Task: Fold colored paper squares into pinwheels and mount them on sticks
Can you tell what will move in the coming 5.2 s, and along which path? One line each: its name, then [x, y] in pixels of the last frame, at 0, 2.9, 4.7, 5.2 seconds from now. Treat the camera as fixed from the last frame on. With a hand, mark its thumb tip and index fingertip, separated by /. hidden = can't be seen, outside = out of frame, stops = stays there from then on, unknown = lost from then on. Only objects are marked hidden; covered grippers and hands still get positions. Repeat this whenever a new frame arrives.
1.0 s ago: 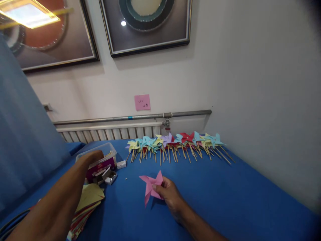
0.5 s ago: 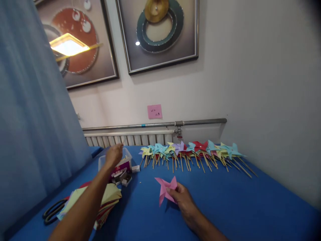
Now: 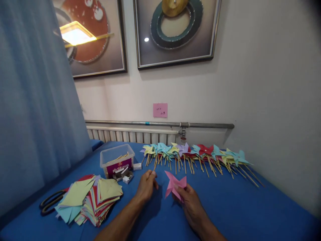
left hand: [154, 170]/[157, 177] [163, 191]/[165, 197] stops

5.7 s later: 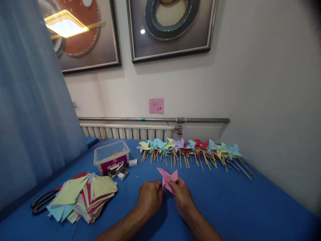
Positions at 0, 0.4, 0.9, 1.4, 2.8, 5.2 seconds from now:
pink paper pinwheel: [168, 179] [167, 178] [169, 179] [173, 173] [156, 159] [158, 156]
thin wooden stick: hidden hidden [163, 187] [165, 185] [157, 179] [158, 176]
left hand: [158, 187]/[160, 192] [158, 187]/[160, 191] [160, 186]/[162, 194] [162, 189]/[161, 192] [162, 176]/[155, 181] [163, 180]/[158, 184]
right hand: [166, 177]/[166, 176] [165, 177]/[166, 176] [167, 176]/[167, 175] [174, 171]/[176, 174] [159, 183]/[160, 189] [158, 188]/[157, 193]

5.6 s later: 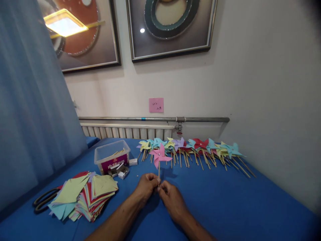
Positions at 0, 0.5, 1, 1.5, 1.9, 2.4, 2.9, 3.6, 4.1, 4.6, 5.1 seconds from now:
pink paper pinwheel: [160, 155] [161, 156] [160, 155] [159, 155] [160, 156] [157, 156] [159, 156] [161, 157] [222, 146] stops
thin wooden stick: [159, 175] [159, 174] [159, 175] [159, 175] [159, 175] [159, 175] [160, 174] [163, 176] [225, 159] stops
right hand: [159, 187]/[158, 192] [159, 188]/[158, 193] [159, 188]/[159, 193] [158, 186]/[159, 192] [160, 182]/[160, 187] [160, 184]/[160, 188] [161, 185]/[162, 189] [166, 186]/[164, 190] [227, 167]/[224, 172] [225, 164]/[224, 168] [224, 164]/[225, 169]

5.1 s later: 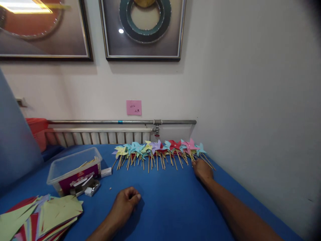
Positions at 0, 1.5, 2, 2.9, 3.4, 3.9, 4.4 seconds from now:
pale yellow paper square: [12, 222] [12, 222] [12, 222] [40, 199] [141, 183] [147, 183] [142, 191]
left hand: [142, 193]/[136, 200] [93, 206]/[96, 210] outside/[12, 231] [26, 203]/[28, 204] [135, 172]/[131, 175] [146, 197]/[149, 200] [139, 185]/[133, 188]
right hand: [193, 161]/[193, 165] [124, 208]/[134, 220] [125, 207]/[134, 218] [126, 205]/[132, 216] [148, 182]/[149, 192] [149, 182]/[145, 183] [147, 184]/[144, 185]

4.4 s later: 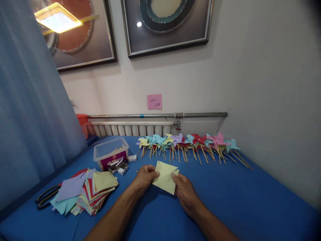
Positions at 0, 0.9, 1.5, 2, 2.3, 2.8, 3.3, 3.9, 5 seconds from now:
left hand: [162, 172]/[157, 174] [164, 170]/[160, 171] [165, 177]/[169, 179] [162, 176]/[166, 178] [163, 175]/[164, 173] [167, 179]/[160, 180] [167, 177]/[162, 179] [166, 176]/[160, 179] [163, 174]/[157, 177]

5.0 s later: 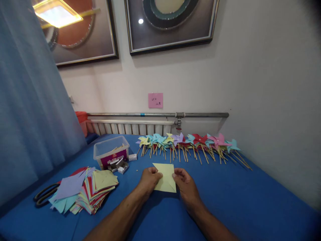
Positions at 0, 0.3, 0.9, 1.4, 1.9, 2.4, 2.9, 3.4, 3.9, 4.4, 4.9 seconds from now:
pale yellow paper square: [165, 177] [164, 177] [164, 179] [166, 181] [168, 184] stops
left hand: [164, 174]/[158, 176] [162, 175]/[158, 176] [163, 176]/[158, 177] [164, 178]/[160, 179] [165, 180]/[162, 181] stops
right hand: [171, 172]/[172, 171] [171, 172]/[171, 172] [172, 170]/[170, 177] [172, 172]/[173, 174] [170, 171]/[169, 174] [170, 171]/[171, 174] [167, 177]/[169, 174] [168, 178]/[169, 175] [169, 181]/[169, 175] [170, 181]/[169, 176] [170, 175]/[170, 173]

